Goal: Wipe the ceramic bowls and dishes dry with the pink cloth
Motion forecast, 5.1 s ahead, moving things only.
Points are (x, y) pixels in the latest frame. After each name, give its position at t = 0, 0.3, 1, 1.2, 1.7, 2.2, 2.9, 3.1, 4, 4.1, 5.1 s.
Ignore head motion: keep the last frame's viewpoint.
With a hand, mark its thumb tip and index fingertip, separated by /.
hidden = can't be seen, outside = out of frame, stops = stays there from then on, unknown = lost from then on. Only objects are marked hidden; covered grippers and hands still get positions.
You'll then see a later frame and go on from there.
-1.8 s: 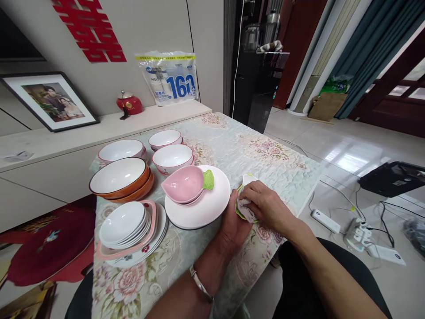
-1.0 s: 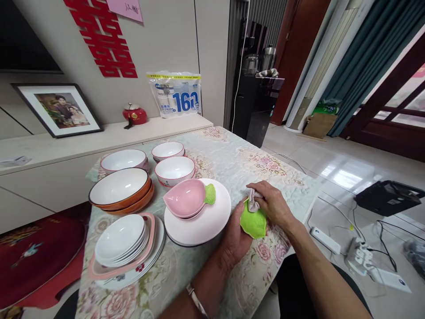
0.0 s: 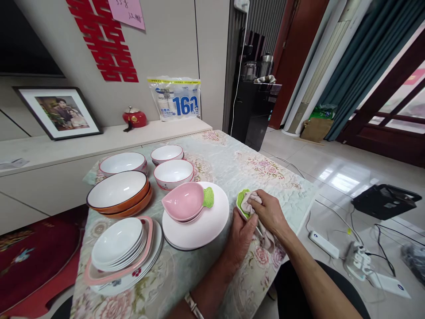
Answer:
green and white leaf-shaped dish: (244, 205) (251, 218) (250, 220) (251, 218) (251, 214) (256, 211) (242, 214) (245, 210) (256, 210) (249, 212) (257, 224)
pink cloth: (255, 213) (251, 209) (256, 207) (267, 208) (261, 204) (277, 213) (248, 210) (254, 210) (271, 221) (262, 221) (274, 233)
left hand: (257, 218)/(249, 202) (257, 226)/(253, 202) (254, 235)/(254, 206) (253, 237)/(255, 208) (244, 207)/(258, 211) (254, 219)/(252, 213) (257, 221)/(247, 209) (260, 227)/(249, 208) (259, 234)/(259, 216) (259, 227)/(256, 207) (268, 248)/(263, 229)
right hand: (251, 198)/(251, 200) (251, 200)/(243, 189) (251, 196)/(247, 191) (261, 188)/(255, 187) (257, 191)/(255, 187) (268, 187)/(262, 181) (247, 206)/(238, 198) (250, 197)/(243, 191) (264, 184)/(256, 183) (254, 191)/(250, 182) (264, 186)/(255, 185)

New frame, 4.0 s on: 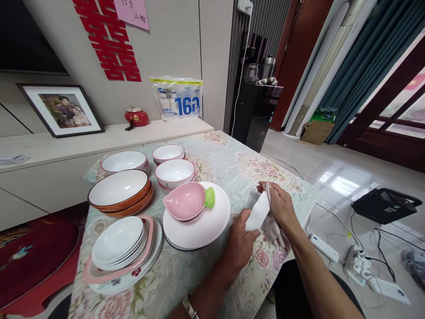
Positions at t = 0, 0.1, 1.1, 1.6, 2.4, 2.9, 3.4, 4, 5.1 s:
green and white leaf-shaped dish: (258, 212) (251, 214) (259, 225) (191, 295) (167, 313) outside outside (118, 316) outside
pink cloth: (272, 223) (263, 223) (276, 235) (229, 303) outside outside outside outside outside
left hand: (260, 235)/(260, 217) (260, 229)/(258, 208) (269, 251)/(264, 231) outside/(206, 285) outside/(187, 294) outside/(187, 318) outside/(139, 282) outside/(130, 280) outside/(134, 292)
right hand: (266, 186)/(258, 184) (255, 193)/(252, 183) (267, 188)/(257, 186) (186, 227)/(177, 235) (172, 246)/(166, 227) (172, 257)/(158, 247) outside outside (173, 281)/(176, 240)

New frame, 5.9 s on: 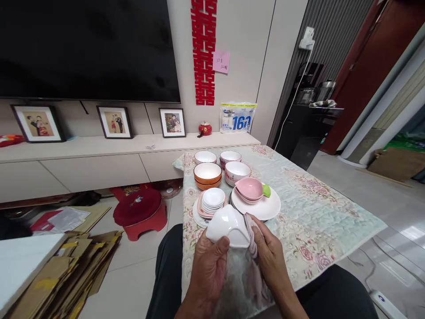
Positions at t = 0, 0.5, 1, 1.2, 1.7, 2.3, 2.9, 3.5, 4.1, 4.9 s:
green and white leaf-shaped dish: (228, 228) (226, 228) (241, 240) (225, 232) (234, 231) (238, 236) (231, 228) (229, 230) (235, 232) (235, 231)
pink cloth: (254, 253) (247, 244) (260, 231) (236, 231) (251, 241) (261, 248) (248, 235) (247, 238) (253, 233) (254, 252)
left hand: (230, 234)/(222, 208) (230, 235)/(218, 210) (244, 247)/(243, 227) (232, 237)/(223, 213) (236, 244)/(229, 221) (237, 252)/(233, 228) (235, 247)/(226, 220) (236, 249)/(227, 226) (242, 254)/(234, 226) (229, 242)/(221, 217)
right hand: (252, 226)/(246, 215) (248, 234)/(248, 215) (261, 214)/(256, 204) (240, 239)/(234, 221) (260, 215)/(256, 201) (263, 207)/(253, 198) (250, 231)/(259, 210) (247, 236)/(257, 213) (253, 233)/(262, 209) (252, 234)/(253, 211)

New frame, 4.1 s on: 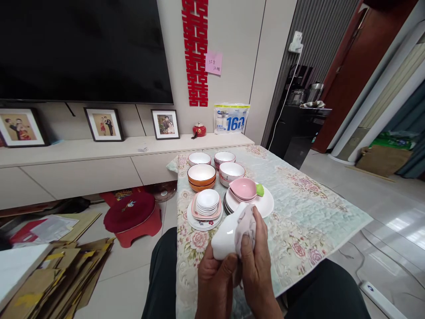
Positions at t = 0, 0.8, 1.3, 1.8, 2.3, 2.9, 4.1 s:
green and white leaf-shaped dish: (228, 232) (229, 232) (240, 241) (238, 240) (234, 235) (239, 238) (226, 268)
pink cloth: (246, 232) (248, 251) (262, 258) (258, 257) (251, 258) (256, 261) (238, 238)
left hand: (236, 254)/(229, 227) (223, 242)/(215, 218) (237, 258)/(235, 230) (230, 249)/(226, 221) (224, 243)/(219, 218) (229, 244)/(230, 225) (226, 243)/(229, 235)
right hand: (246, 233)/(256, 209) (246, 234)/(247, 210) (265, 227)/(259, 213) (255, 240)/(248, 219) (242, 252)/(236, 229) (252, 242)/(248, 228) (246, 239)/(235, 222)

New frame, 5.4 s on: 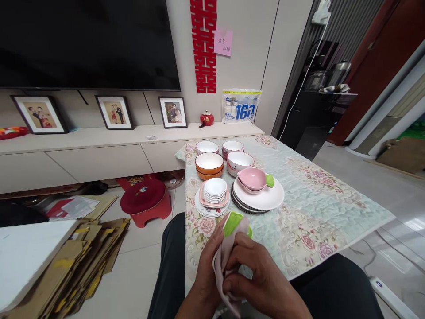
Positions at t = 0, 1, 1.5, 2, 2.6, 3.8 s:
green and white leaf-shaped dish: (234, 239) (232, 258) (233, 244) (240, 238) (235, 259) (238, 236)
pink cloth: (227, 261) (241, 238) (230, 264) (227, 280) (245, 241) (240, 262)
left hand: (226, 229)/(230, 218) (228, 231)/(233, 221) (226, 230)/(231, 217) (228, 249)/(225, 228) (231, 236)/(238, 220) (226, 230)/(229, 216)
right hand: (229, 273)/(227, 278) (249, 238)/(236, 237) (243, 256)/(228, 254) (237, 284)/(223, 279) (250, 231)/(244, 226) (248, 257)/(233, 255)

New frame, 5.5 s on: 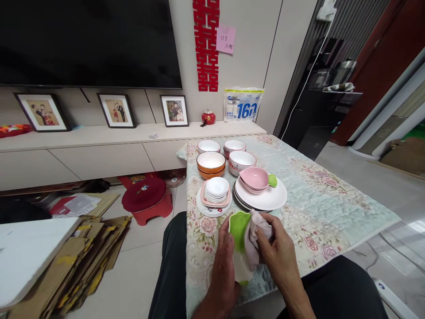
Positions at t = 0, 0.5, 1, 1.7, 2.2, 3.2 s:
pink cloth: (255, 237) (246, 241) (252, 234) (254, 231) (252, 228) (255, 226)
right hand: (257, 226)/(257, 217) (251, 231)/(247, 221) (252, 230)/(250, 214) (255, 226)/(252, 218) (257, 226)/(258, 211) (255, 234)/(250, 227)

